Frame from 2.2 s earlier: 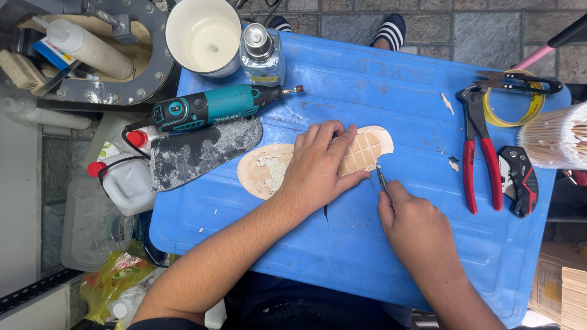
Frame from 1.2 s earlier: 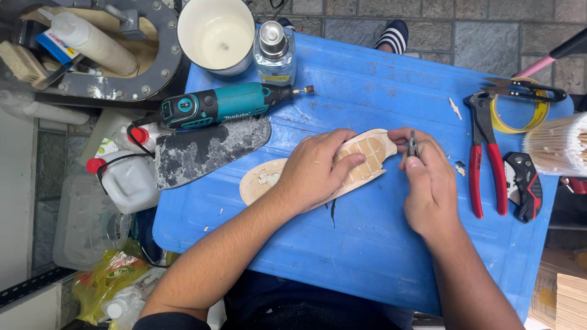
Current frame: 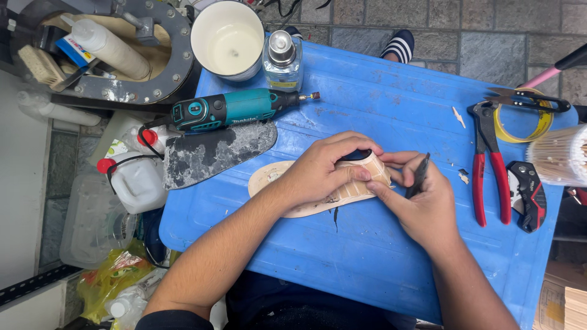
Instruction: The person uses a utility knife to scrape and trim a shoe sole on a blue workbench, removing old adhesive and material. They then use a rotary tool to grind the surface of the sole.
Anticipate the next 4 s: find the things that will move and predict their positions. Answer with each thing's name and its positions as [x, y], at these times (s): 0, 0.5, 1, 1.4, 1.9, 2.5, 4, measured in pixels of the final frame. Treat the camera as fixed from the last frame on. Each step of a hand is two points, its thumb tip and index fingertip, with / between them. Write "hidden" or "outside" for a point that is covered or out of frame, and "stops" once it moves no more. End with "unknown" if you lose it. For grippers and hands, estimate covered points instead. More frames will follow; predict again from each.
slim grey and red utility knife: [418, 176] [430, 174] [439, 196] [413, 206] [411, 207] [414, 212] [421, 224]
right hand: [375, 184]/[406, 184] [428, 161]/[441, 139] [411, 177]/[398, 167] [382, 181]/[394, 173] [379, 181]/[390, 175] [382, 187]/[393, 182] [388, 201]/[399, 197]

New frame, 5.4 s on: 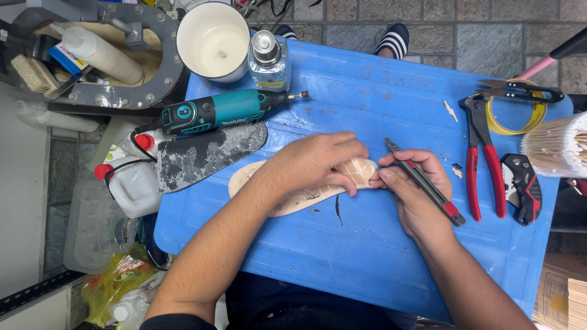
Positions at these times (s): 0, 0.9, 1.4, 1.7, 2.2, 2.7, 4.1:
slim grey and red utility knife: [426, 183] [417, 204] [408, 210] [409, 212] [412, 220] [425, 228] [413, 209]
left hand: [357, 198]/[363, 159] [355, 190]/[357, 162] [353, 191]/[355, 165] [353, 190]/[354, 167] [354, 187]/[353, 165] [355, 182]/[352, 163] [351, 192]/[352, 167]
right hand: [390, 172]/[399, 156] [382, 190]/[385, 175] [376, 193]/[379, 179] [378, 195]/[382, 184] [379, 199]/[384, 191] [390, 202]/[394, 193] [380, 193]/[382, 182]

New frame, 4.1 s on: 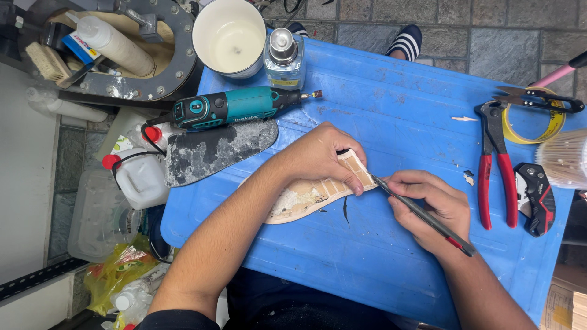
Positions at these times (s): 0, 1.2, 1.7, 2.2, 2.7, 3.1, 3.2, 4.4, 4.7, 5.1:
beige shoe sole: [312, 192] [311, 192] [309, 190] [315, 186] [343, 181] [385, 177] [385, 179] [446, 196] [445, 187] [432, 169]
slim grey and red utility knife: [425, 216] [420, 231] [424, 236] [417, 187] [420, 145] stops
left hand: [360, 196]/[362, 170] [361, 193]/[362, 169] [360, 185]/[357, 163] [364, 144]/[359, 134] [330, 117]/[325, 95] [352, 154]/[356, 147] [357, 155]/[362, 149] [362, 152]/[366, 163] [359, 147]/[364, 164] [354, 133]/[361, 151]
right hand: [390, 197]/[392, 186] [387, 205]/[395, 203] [395, 211]/[400, 204] [424, 187]/[409, 169] [364, 146]/[355, 138] [375, 155]/[367, 144] [377, 160]/[371, 149] [365, 172]/[366, 169] [368, 178]/[364, 172] [364, 178]/[364, 176]

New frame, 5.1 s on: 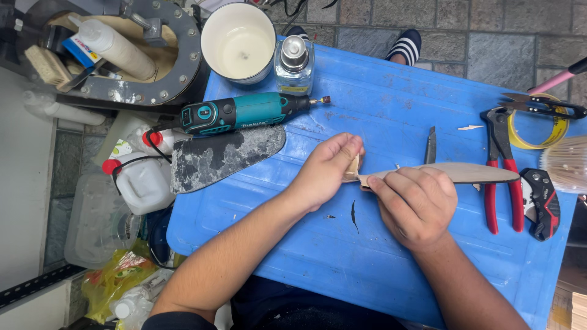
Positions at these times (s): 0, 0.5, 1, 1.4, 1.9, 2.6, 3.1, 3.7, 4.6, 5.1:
beige shoe sole: [440, 173] [439, 174] [417, 189] [423, 190] [515, 186] [381, 177] [376, 179] [398, 166] [368, 185] [363, 172]
slim grey and red utility knife: [431, 148] [431, 148] [431, 148] [431, 148] [431, 148] [431, 148] [431, 148] [431, 148] [449, 161] [428, 185]
small rounded beige sole piece: [352, 167] [349, 157] [343, 153] [335, 149] [267, 176] [165, 217] stops
left hand: [360, 136]/[366, 154] [366, 160]/[368, 159] [346, 128]/[355, 138] [352, 132]/[349, 137] [359, 162]/[362, 147] [369, 181]/[380, 172] [357, 145]/[350, 140] [313, 174]/[316, 160] [351, 250]/[352, 222] [368, 212]/[362, 138]
right hand: [372, 181]/[373, 180] [392, 178]/[394, 175] [374, 201]/[380, 210] [390, 206]/[395, 217] outside/[585, 159] [422, 153]/[434, 131] [428, 153]/[431, 129] [435, 161]/[473, 123] [449, 172]/[454, 147] [415, 189]/[415, 169]

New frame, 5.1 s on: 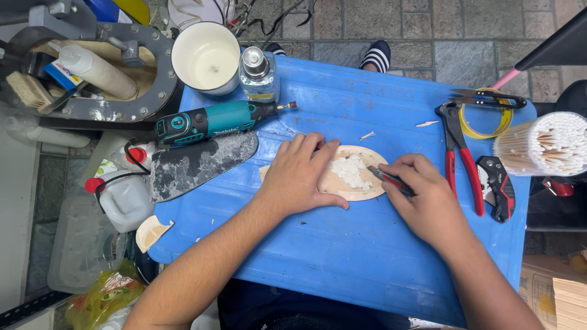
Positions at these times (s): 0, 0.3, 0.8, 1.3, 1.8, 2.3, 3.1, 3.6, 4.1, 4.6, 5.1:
beige shoe sole: [338, 174] [336, 174] [334, 173] [335, 173] [335, 176] [333, 176] [334, 178] [335, 179] [333, 180] stops
slim grey and red utility knife: [391, 180] [376, 175] [364, 192] [371, 185] [376, 192] [366, 171] [373, 181] [366, 183] [395, 182] stops
left hand: [346, 212]/[334, 143] [347, 211]/[335, 142] [346, 210]/[337, 142] [346, 211]/[337, 141] [344, 213]/[339, 144] [346, 218]/[344, 145] [347, 219]/[346, 145] [348, 219]/[346, 146] [341, 182]/[364, 171] [353, 176]/[358, 174] [323, 158]/[328, 152]
right hand: [386, 186]/[385, 168] [376, 182]/[376, 170] [372, 197]/[368, 184] [379, 194]/[374, 183] [380, 199]/[376, 185] [370, 180]/[371, 171] [372, 186]/[373, 176] [370, 189]/[370, 180] [384, 185]/[387, 173] [376, 185]/[389, 170] [377, 185]/[389, 171]

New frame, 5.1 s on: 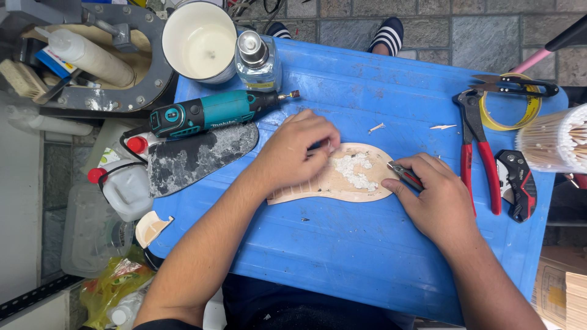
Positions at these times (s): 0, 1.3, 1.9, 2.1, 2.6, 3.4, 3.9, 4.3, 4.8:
beige shoe sole: [334, 176] [365, 136] stops
slim grey and red utility knife: [405, 175] [384, 170] [384, 172] [387, 164] [380, 180] [382, 174] [380, 167] [380, 172] [377, 178]
left hand: [326, 152]/[330, 146] [351, 188]/[379, 128] [349, 184]/[377, 128] [349, 179]/[378, 129] [353, 164]/[377, 130] stops
right hand: [383, 181]/[397, 165] [385, 177]/[387, 165] [388, 181]/[388, 170] [389, 171]/[392, 161] [383, 188]/[384, 177] [382, 182]/[383, 173] [381, 175]/[385, 168] [380, 180]/[384, 172] [378, 183]/[381, 174]

